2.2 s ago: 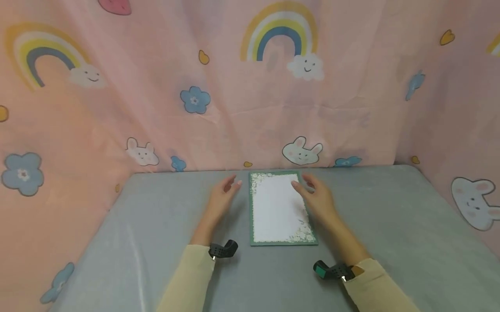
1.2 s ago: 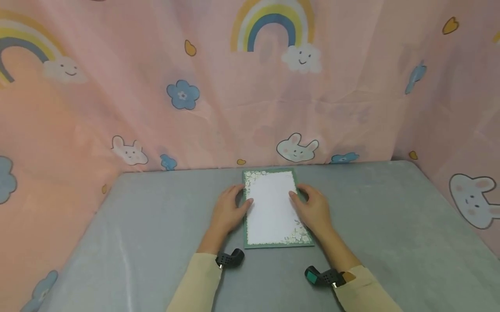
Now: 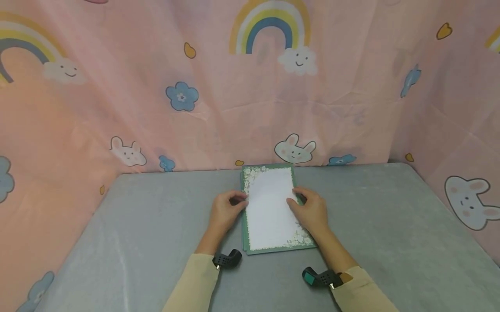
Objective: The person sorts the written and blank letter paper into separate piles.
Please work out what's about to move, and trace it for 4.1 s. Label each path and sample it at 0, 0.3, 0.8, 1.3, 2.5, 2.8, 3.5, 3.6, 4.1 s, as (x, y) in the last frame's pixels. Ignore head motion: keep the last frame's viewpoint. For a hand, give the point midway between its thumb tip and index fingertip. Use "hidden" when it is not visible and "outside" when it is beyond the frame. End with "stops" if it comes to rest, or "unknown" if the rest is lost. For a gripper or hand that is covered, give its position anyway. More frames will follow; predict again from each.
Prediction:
purple-bordered written letter paper: hidden hidden hidden hidden (239, 229) (240, 233) (272, 251) stops
left hand: (254, 199) (252, 198) (252, 198) (252, 198) (255, 198) (254, 198) (256, 193) (257, 193) (255, 187)
right hand: (297, 193) (297, 193) (302, 191) (302, 192) (302, 188) (302, 187) (299, 190) (299, 190) (303, 184)

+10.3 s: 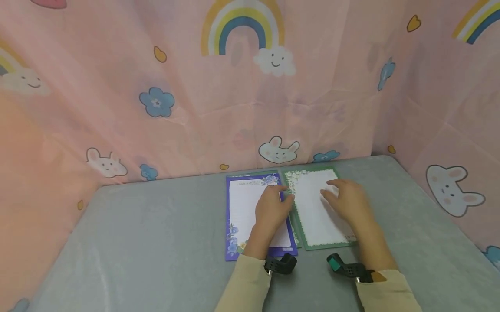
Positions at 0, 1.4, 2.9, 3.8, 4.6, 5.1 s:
left hand: (296, 191) (245, 205) (238, 203) stops
right hand: (330, 187) (283, 199) (286, 196) (289, 190) stops

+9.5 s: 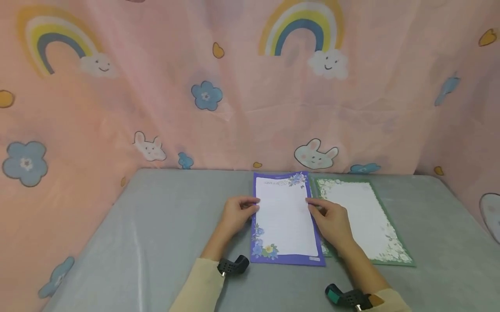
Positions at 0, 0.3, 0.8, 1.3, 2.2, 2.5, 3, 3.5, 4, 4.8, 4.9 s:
purple-bordered written letter paper: (284, 217) (276, 215) (249, 206) (228, 212) stops
left hand: (265, 203) (258, 199) (235, 191) (214, 194) (210, 199) stops
right hand: (314, 203) (304, 199) (279, 191) (260, 201) (256, 205) stops

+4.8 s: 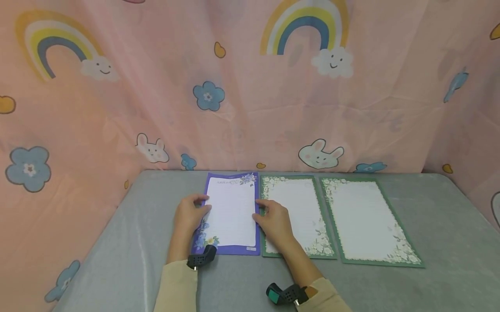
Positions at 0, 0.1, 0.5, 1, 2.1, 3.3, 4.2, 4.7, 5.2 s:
left hand: (216, 202) (216, 202) (216, 197) (231, 195) (269, 207) stops
right hand: (262, 207) (262, 207) (264, 205) (270, 201) (315, 194) (322, 195) (321, 205) stops

